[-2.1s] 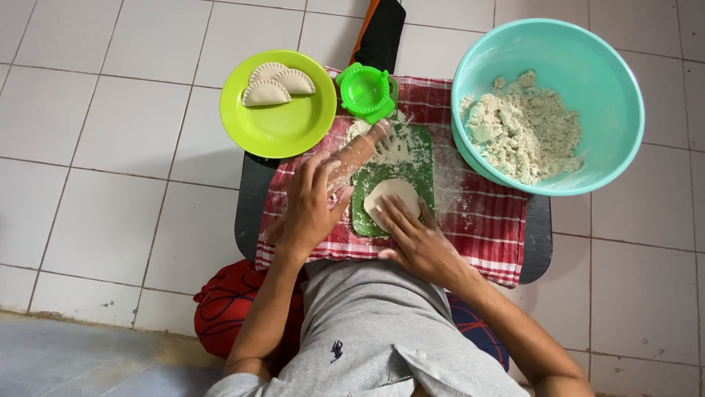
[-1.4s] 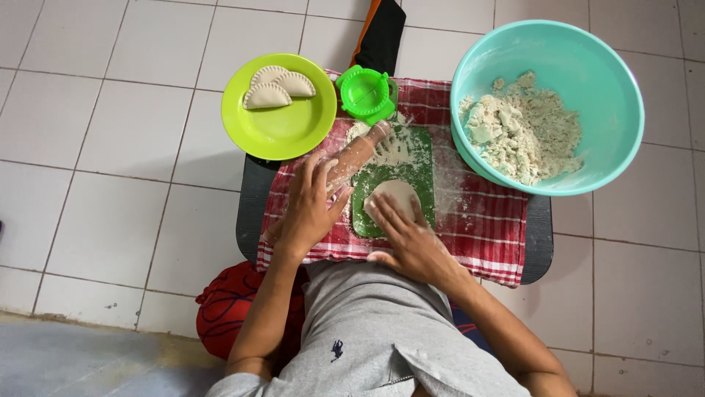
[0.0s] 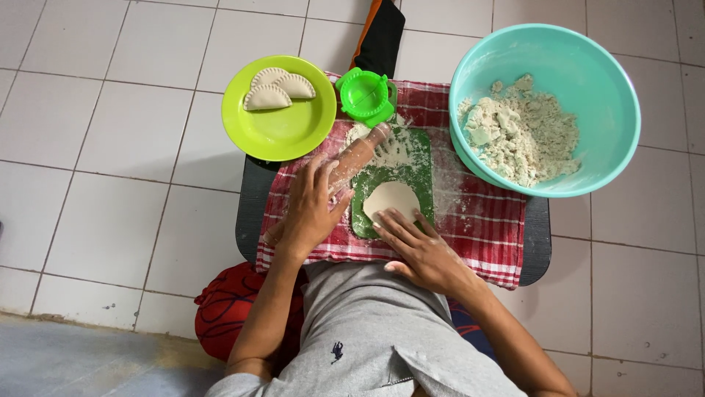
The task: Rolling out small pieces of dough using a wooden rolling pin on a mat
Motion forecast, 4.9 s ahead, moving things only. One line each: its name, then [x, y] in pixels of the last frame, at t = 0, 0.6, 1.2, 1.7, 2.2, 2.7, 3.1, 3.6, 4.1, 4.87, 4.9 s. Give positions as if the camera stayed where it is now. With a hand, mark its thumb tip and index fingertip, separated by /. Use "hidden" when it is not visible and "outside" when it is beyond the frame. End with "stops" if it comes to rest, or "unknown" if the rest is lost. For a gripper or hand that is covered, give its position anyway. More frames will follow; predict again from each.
flat round piece of dough: [391, 206] [391, 207] [392, 209] [395, 217] [397, 188] [411, 185] [397, 199] [390, 197] stops
left hand: [349, 192]/[336, 164] [382, 219]/[381, 189] [385, 211]/[387, 184] [389, 221]/[393, 215] [397, 200]/[395, 188] [396, 186]/[384, 161] [384, 193]/[381, 180] [336, 167]/[332, 154] stops
right hand: [385, 270]/[377, 228] [396, 222]/[403, 185] [398, 204]/[401, 191] [405, 210]/[404, 203] [405, 214]/[413, 174] [461, 171]/[417, 169] [403, 196]/[402, 190] [400, 166]/[403, 158] [393, 167]/[394, 166] [378, 239]/[380, 197] [380, 241]/[380, 197]

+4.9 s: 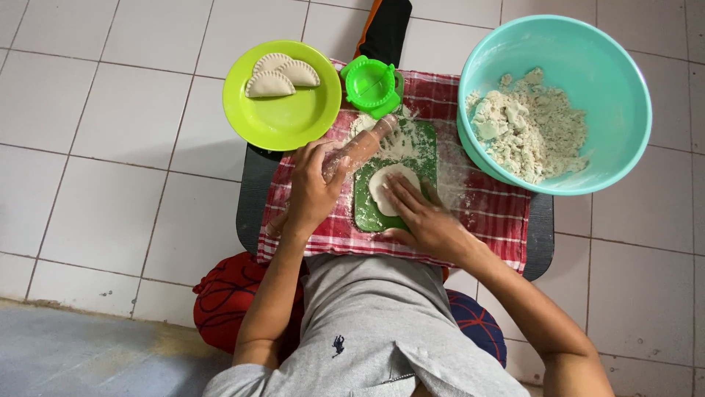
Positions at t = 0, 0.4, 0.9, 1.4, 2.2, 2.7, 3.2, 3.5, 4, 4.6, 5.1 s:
wooden rolling pin: [331, 175] [330, 176] [333, 176] [366, 191] [414, 196] [423, 183] [432, 169] [432, 170] [419, 186] [409, 199] [401, 209]
left hand: [344, 160]/[338, 149] [339, 176]/[326, 147] [343, 191]/[327, 159] [361, 204]/[360, 176] [379, 182]/[381, 167] [400, 160]/[408, 124] [419, 130]/[433, 90] [416, 131]/[429, 93] [387, 162]/[395, 134] [367, 187]/[378, 153] [355, 207]/[368, 174]
right hand: [383, 235]/[384, 190] [371, 233]/[373, 185] [377, 224]/[388, 176] [407, 203]/[423, 156] [434, 224]/[451, 194] [448, 201]/[467, 187] [479, 182]/[480, 178] [479, 185]/[479, 182] [452, 212]/[469, 203] [441, 227]/[456, 210] [437, 245]/[449, 215]

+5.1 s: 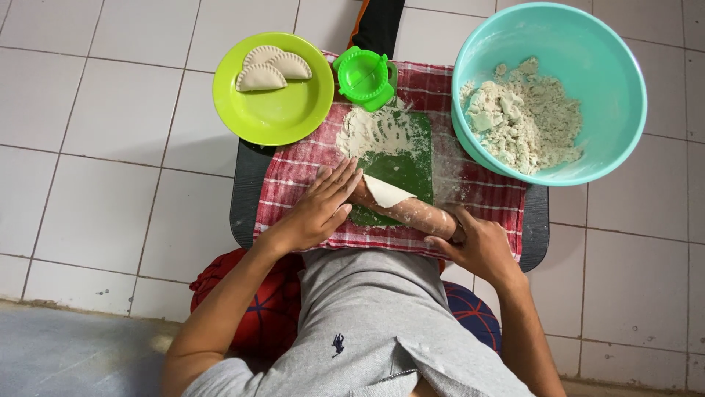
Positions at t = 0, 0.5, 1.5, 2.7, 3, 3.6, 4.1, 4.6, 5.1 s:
wooden rolling pin: [397, 207] [401, 197] [411, 165] [415, 203] [414, 213] [386, 216] [380, 209] [363, 193] [358, 186]
left hand: [350, 205]/[363, 172] [367, 197]/[363, 155] [391, 157]/[389, 131] [373, 242]/[373, 194] [368, 266]/[371, 222] [352, 239]/[349, 201] [339, 226]/[343, 198] [333, 198]/[337, 185] [315, 184]/[326, 172]
right hand: [433, 243]/[445, 212] [442, 229]/[456, 198] [434, 200]/[462, 174] [443, 218]/[462, 188] [440, 227]/[463, 194] [423, 226]/[432, 194] [413, 217]/[420, 191] [398, 174]/[398, 156] [388, 144]/[380, 127]

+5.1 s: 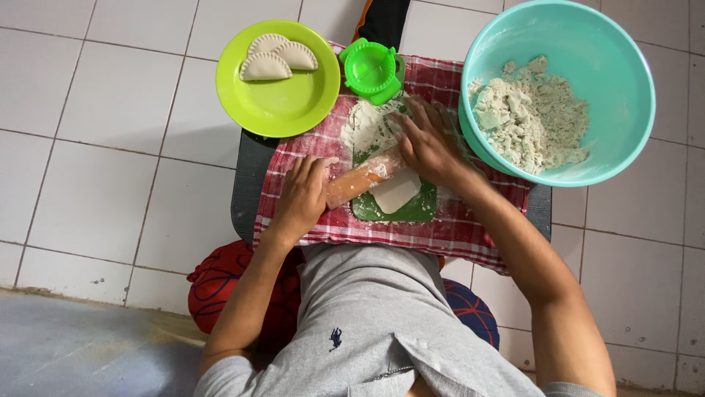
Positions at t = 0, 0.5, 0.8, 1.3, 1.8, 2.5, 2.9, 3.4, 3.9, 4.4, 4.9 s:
wooden rolling pin: [365, 178] [358, 169] [356, 165] [358, 166] [369, 181] [377, 196] [380, 202] [381, 206] [377, 201] [324, 168] [314, 174]
left hand: [320, 174]/[332, 163] [313, 160]/[320, 140] [313, 154]/[318, 135] [321, 157]/[325, 139] [329, 171]/[334, 154] [339, 180]/[336, 165] [344, 180]/[337, 167] [349, 191]/[339, 172] [382, 213]/[368, 180] [332, 187]/[311, 163] [328, 184]/[303, 165]
right hand: [397, 136]/[390, 119] [390, 117]/[386, 80] [385, 108]/[382, 69] [384, 114]/[382, 78] [406, 158]/[399, 124] [420, 215]/[424, 180] [424, 228]/[427, 199] [419, 229]/[428, 213] [414, 214]/[420, 183] [391, 209]/[401, 167] [390, 215]/[390, 196]

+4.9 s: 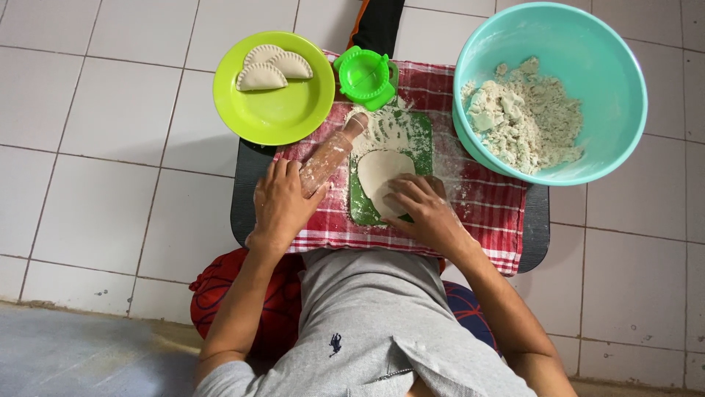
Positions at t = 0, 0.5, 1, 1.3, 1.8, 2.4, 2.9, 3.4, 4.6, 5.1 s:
left hand: [325, 188]/[300, 170] [379, 213]/[380, 184] [371, 211]/[373, 190] [373, 210]/[374, 198] [383, 211]/[377, 206] [382, 212]/[378, 202] [389, 214]/[385, 198] [394, 193]/[395, 176] [374, 172]/[375, 160] [332, 182]/[313, 151]
right hand: [387, 217]/[387, 198] [384, 214]/[388, 207] [386, 214]/[391, 212] [393, 213]/[394, 209] [394, 214]/[399, 205] [395, 213]/[397, 210] [399, 212]/[400, 207] [410, 193]/[410, 187] [423, 189]/[425, 173] [406, 216]/[416, 179]

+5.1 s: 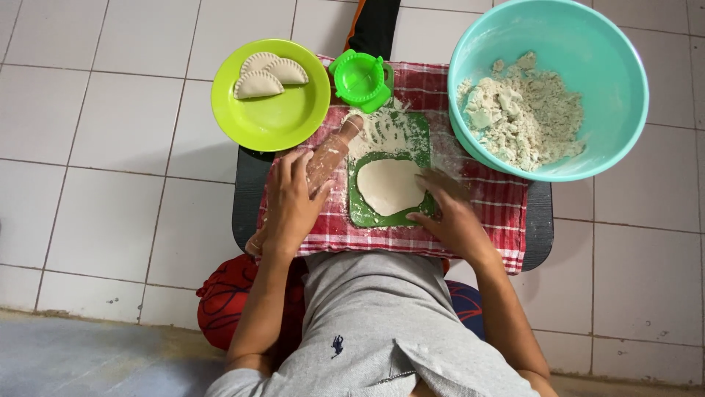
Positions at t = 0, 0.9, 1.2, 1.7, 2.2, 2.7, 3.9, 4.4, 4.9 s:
wooden rolling pin: [306, 183] [390, 202] [385, 205] [383, 189] [385, 172] [385, 200] [369, 174] [362, 157] [361, 148]
left hand: [332, 185]/[311, 155] [392, 218]/[403, 190] [379, 220]/[384, 194] [367, 194]/[361, 174] [368, 159]/[359, 146] [355, 200]/[353, 167] [346, 195]/[342, 162] [345, 176]/[336, 140] [331, 157]/[329, 141]
right hand: [407, 216]/[416, 180] [418, 220]/[422, 190] [411, 219]/[412, 190] [407, 197]/[406, 168] [407, 168]/[405, 147] [414, 216]/[410, 178] [396, 169]/[397, 133] [387, 123]/[385, 97] [383, 102]/[380, 78]

